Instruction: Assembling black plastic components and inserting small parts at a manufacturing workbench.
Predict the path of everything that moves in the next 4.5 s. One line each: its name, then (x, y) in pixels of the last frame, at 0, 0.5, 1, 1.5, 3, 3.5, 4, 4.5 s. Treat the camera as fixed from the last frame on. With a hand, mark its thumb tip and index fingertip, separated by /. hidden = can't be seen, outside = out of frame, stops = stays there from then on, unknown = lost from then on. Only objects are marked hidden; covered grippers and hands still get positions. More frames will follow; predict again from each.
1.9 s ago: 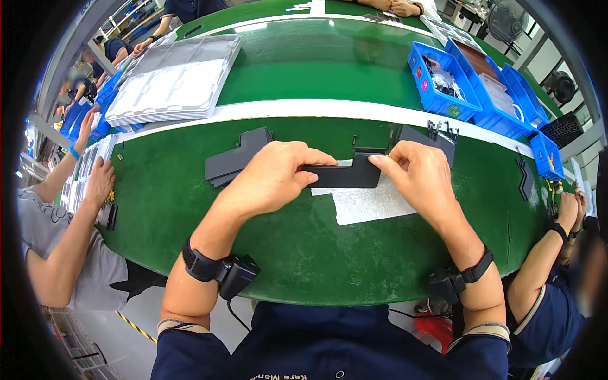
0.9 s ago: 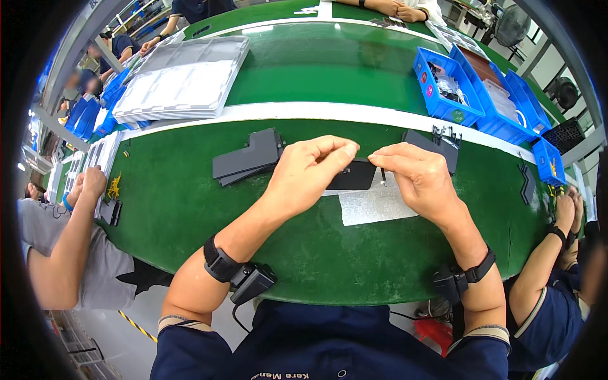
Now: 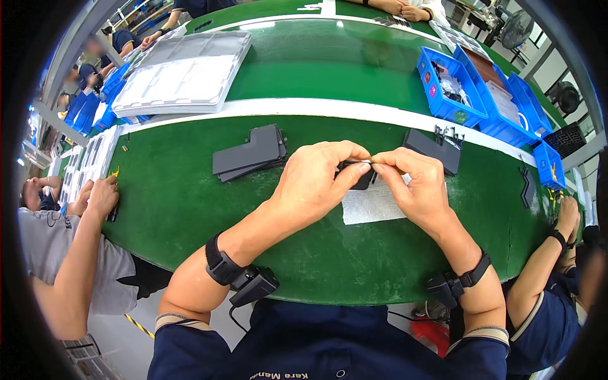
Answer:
left hand: (365, 167)/(361, 156) (360, 171)/(355, 166) (356, 171)/(351, 170) (360, 168)/(353, 152) (366, 188)/(367, 169) (362, 182)/(353, 171) (358, 180)/(355, 171) (360, 183)/(357, 163)
right hand: (379, 167)/(377, 159) (372, 174)/(371, 168) (369, 182)/(366, 170) (374, 173)/(375, 165) (377, 169)/(375, 172) (376, 169)/(373, 170) (378, 169)/(376, 170) (373, 173)/(371, 172)

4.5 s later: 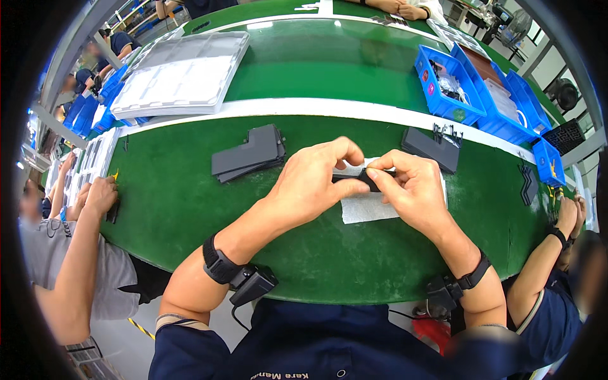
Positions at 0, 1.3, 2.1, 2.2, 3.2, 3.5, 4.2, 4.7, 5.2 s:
black L-shaped plastic component: (361, 180) (350, 168) (259, 151) (257, 150) (249, 151) stops
black L-shaped plastic component: (433, 149) (433, 149) (419, 144) (419, 143) (354, 174) (358, 173) (361, 174) stops
left hand: (359, 181)/(356, 161) (368, 158)/(364, 153) (271, 113)/(267, 111) (274, 111)/(270, 106) (344, 175)/(348, 149) (328, 172)/(339, 158) (356, 168)/(358, 158) (358, 158)/(356, 159) (361, 166)/(355, 159)
right hand: (373, 171)/(371, 170) (376, 168)/(378, 165) (413, 153)/(416, 133) (416, 153)/(418, 133) (367, 187)/(371, 171) (385, 158)/(396, 158) (386, 170)/(377, 157) (393, 166)/(376, 153) (384, 169)/(384, 161)

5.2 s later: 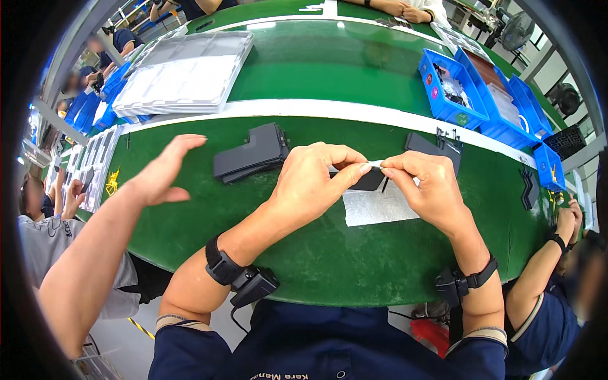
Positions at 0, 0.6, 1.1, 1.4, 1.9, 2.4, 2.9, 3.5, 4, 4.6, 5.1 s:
black L-shaped plastic component: (366, 180) (363, 177) (351, 175) (348, 172) (354, 176) (364, 182) (371, 186) (364, 182) (362, 184) (352, 169) (352, 169)
left hand: (364, 169)/(358, 162) (365, 168)/(362, 157) (362, 169)/(355, 167) (359, 168)/(353, 168) (361, 167)/(353, 157) (365, 175)/(359, 170) (364, 180)/(364, 169) (366, 184)/(364, 165) (359, 180)/(356, 170) (368, 163)/(365, 151) (367, 165)/(365, 157)
right hand: (386, 172)/(386, 164) (382, 167)/(383, 163) (375, 173)/(375, 165) (373, 175)/(371, 165) (373, 173)/(375, 165) (376, 171)/(376, 168) (378, 173)/(377, 174) (380, 171)/(379, 172) (378, 173)/(377, 174) (369, 179)/(373, 157) (375, 171)/(378, 168)

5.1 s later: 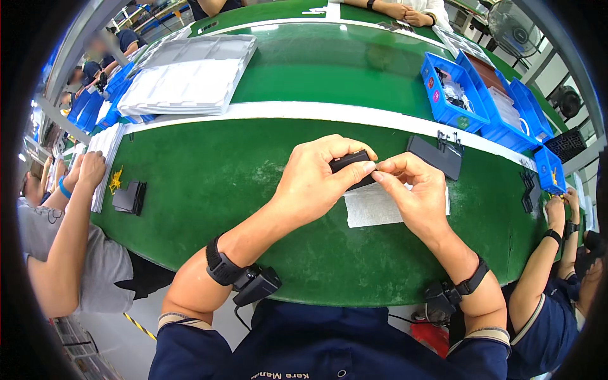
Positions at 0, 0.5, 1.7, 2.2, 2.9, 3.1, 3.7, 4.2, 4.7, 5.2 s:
black L-shaped plastic component: (354, 171) (315, 175) (274, 157) stops
black L-shaped plastic component: (438, 158) (438, 158) (396, 152) (385, 166) (362, 179) (365, 179) (360, 178) (366, 180) (364, 180) (353, 176)
left hand: (369, 168)/(367, 160) (335, 150)/(339, 144) (364, 181)/(364, 165) (365, 175)/(364, 142) (328, 178)/(335, 165) (359, 171)/(355, 157) (353, 158)/(359, 155) (364, 166)/(357, 164) (370, 170)/(363, 162) (362, 168)/(356, 167)
right hand: (377, 173)/(379, 171) (382, 178)/(380, 158) (404, 163)/(383, 127) (384, 178)/(373, 142) (395, 157)/(405, 164) (384, 166)/(381, 162) (399, 168)/(383, 157) (390, 169)/(388, 159) (387, 169)/(385, 161) (377, 173)/(379, 172)

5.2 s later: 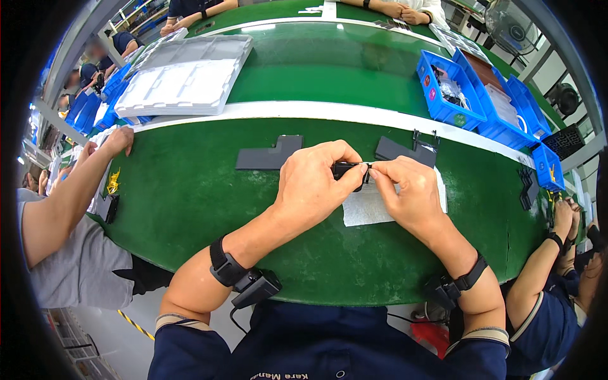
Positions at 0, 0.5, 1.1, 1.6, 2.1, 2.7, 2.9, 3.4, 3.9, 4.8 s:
black L-shaped plastic component: (350, 175) (349, 174) (359, 179) (363, 187) (371, 186) (367, 185) (369, 186) (359, 182) (352, 166) (284, 158)
black L-shaped plastic component: (407, 152) (407, 152) (407, 152) (407, 152) (407, 152) (407, 152) (407, 152) (407, 152) (407, 152) (390, 151)
left hand: (359, 167)/(353, 166) (356, 170)/(350, 170) (354, 173)/(344, 167) (367, 187)/(361, 182) (362, 181)/(367, 169) (359, 183)/(354, 171) (359, 183)/(353, 173) (365, 184)/(364, 156) (367, 158)/(366, 153) (301, 134)/(297, 132)
right hand: (373, 172)/(376, 171) (373, 179)/(367, 169) (377, 173)/(378, 166) (376, 179)/(377, 180) (378, 174)/(381, 178) (378, 171)/(380, 174) (379, 173)/(382, 177) (368, 184)/(368, 177) (372, 172)/(377, 161) (391, 167)/(391, 144)

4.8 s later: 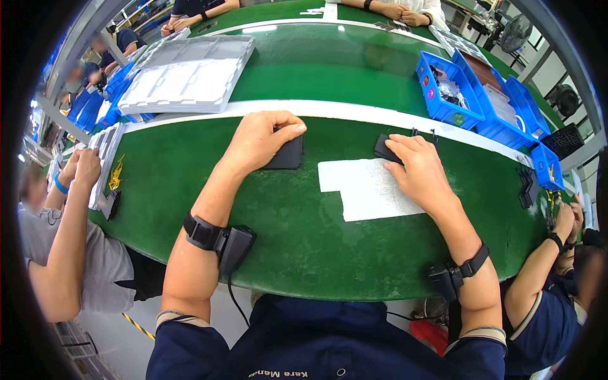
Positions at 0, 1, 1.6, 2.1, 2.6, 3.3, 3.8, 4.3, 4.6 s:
black L-shaped plastic component: (284, 154) (264, 157) stops
black L-shaped plastic component: (388, 148) (358, 169) (361, 169) (364, 174) (359, 174) (358, 175) (362, 177) (361, 175) (346, 168)
left hand: (301, 131)/(297, 130) (350, 173)/(354, 149) (325, 167)/(328, 160) (362, 169)/(362, 158) (355, 165)/(356, 160) (359, 159)/(353, 160) (362, 166)/(355, 161) (361, 163)/(359, 159) (360, 163)/(352, 161)
right hand: (390, 165)/(389, 142) (370, 180)/(368, 170) (394, 146)/(410, 120) (374, 168)/(376, 164) (378, 169)/(373, 160) (387, 164)/(378, 154) (380, 168)/(382, 165) (375, 169)/(373, 162) (371, 170)/(372, 163)

